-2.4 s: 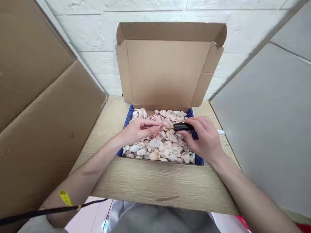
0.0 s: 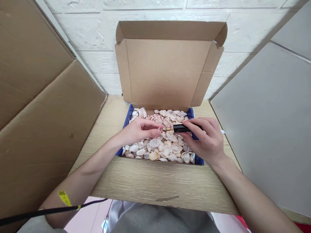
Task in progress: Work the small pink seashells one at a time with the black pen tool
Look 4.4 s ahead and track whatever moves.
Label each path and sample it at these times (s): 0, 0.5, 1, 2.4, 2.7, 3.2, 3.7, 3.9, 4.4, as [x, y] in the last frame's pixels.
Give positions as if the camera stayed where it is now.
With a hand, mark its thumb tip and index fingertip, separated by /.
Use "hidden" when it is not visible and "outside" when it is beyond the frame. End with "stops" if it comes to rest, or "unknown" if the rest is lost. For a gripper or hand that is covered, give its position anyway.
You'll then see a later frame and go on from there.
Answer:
black pen-shaped mini drill: [183, 128] [181, 131] [176, 134] [180, 129] [182, 127] stops
small pale pink seashell: [160, 129] [159, 129] [160, 133] [159, 123] stops
left hand: [163, 133]/[164, 130] [163, 135]/[164, 128] [163, 139]/[165, 130] [162, 130]/[164, 118] [162, 127]/[162, 117] [162, 125]/[162, 117] [160, 123]/[162, 115] [160, 122]/[162, 117] [161, 124]/[164, 120]
right hand: [181, 130]/[182, 123] [175, 134]/[179, 126] [175, 139]/[173, 128] [178, 132]/[177, 124] [181, 129]/[179, 123] [181, 130]/[178, 123] stops

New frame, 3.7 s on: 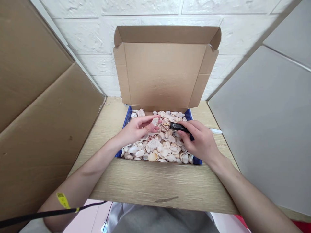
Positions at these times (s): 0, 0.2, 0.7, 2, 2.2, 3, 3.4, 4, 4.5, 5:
small pale pink seashell: [155, 122] [155, 122] [155, 124] [156, 127] [155, 126] [155, 124] [155, 124] [156, 126] [156, 129] [155, 127]
left hand: [159, 124]/[160, 116] [158, 123]/[161, 118] [159, 126]/[162, 121] [159, 130]/[164, 126] [157, 129]/[163, 121] [159, 127]/[161, 121] [159, 126]/[162, 122] [159, 129]/[163, 123] [160, 131]/[164, 128] [159, 131]/[163, 123]

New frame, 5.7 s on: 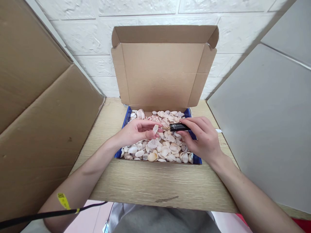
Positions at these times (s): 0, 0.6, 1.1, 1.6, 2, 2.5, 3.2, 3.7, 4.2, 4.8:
black pen-shaped mini drill: [180, 127] [178, 130] [178, 128] [175, 133] [175, 133] [175, 132] [178, 128] stops
left hand: [159, 135]/[163, 126] [158, 130]/[161, 121] [160, 136]/[162, 127] [159, 141]/[164, 126] [160, 141]/[164, 127] [160, 132]/[164, 126] [155, 121]/[159, 119] [155, 121]/[160, 120] [156, 121]/[160, 122] [157, 122]/[161, 124]
right hand: [179, 130]/[179, 122] [177, 133]/[178, 127] [179, 131]/[178, 124] [174, 136]/[174, 128] [174, 136]/[173, 129] [174, 136]/[174, 129] [176, 131]/[177, 123] stops

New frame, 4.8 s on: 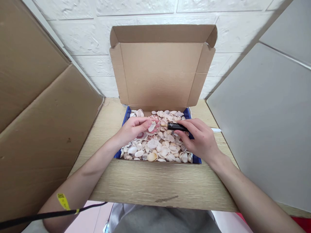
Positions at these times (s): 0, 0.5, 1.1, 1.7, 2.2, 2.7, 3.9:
small pale pink seashell: [152, 126] [152, 126] [154, 133] [153, 128] [155, 134] [152, 128] [153, 127]
left hand: [156, 122]/[160, 124] [155, 121]/[160, 123] [159, 129]/[162, 130] [157, 125]/[161, 123] [159, 133]/[163, 130] [156, 126]/[160, 123] [158, 124]/[160, 122]
right hand: [177, 131]/[177, 124] [176, 131]/[176, 124] [179, 129]/[178, 120] [175, 132]/[177, 124] [180, 130]/[178, 123] [173, 137]/[174, 130] [174, 133]/[176, 123]

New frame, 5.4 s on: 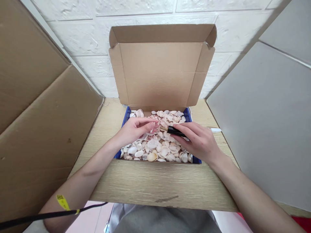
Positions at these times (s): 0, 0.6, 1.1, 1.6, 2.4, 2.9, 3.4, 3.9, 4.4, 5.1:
black pen-shaped mini drill: [178, 132] [180, 128] [179, 131] [178, 131] [175, 135] [173, 137] [175, 136] [174, 136] [174, 136] [181, 129]
small pale pink seashell: [154, 127] [156, 130] [154, 126] [154, 129] [156, 130] [157, 132] [158, 132] [157, 130] [157, 130] [146, 118]
left hand: [158, 124]/[160, 124] [158, 128]/[161, 126] [159, 126]/[160, 124] [159, 129]/[160, 126] [160, 136]/[162, 125] [160, 139]/[163, 128] [160, 137]/[164, 126] [161, 137]/[163, 128] [161, 138]/[162, 129] [151, 118]/[152, 116]
right hand: [174, 135]/[174, 127] [178, 131]/[176, 123] [175, 134]/[174, 126] [176, 134]/[173, 128] [170, 139]/[170, 131] [169, 141]/[167, 132] [170, 139]/[169, 131] [170, 140]/[168, 132] [170, 140]/[169, 131] [175, 132]/[175, 124]

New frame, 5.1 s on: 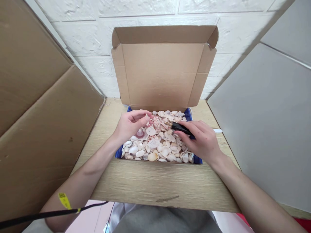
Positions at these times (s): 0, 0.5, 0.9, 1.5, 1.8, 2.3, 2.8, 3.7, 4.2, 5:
small pale pink seashell: [147, 118] [154, 127] [153, 126] [153, 127] [155, 128] [157, 128] [157, 128] [156, 126] [157, 123] [157, 127]
left hand: [152, 118]/[153, 116] [157, 125]/[162, 121] [157, 123]/[160, 121] [158, 123]/[159, 122] [158, 124]/[159, 122] [160, 125]/[160, 124] [161, 127]/[158, 126] [159, 126]/[159, 123] [160, 126]/[158, 122] [159, 125]/[160, 131]

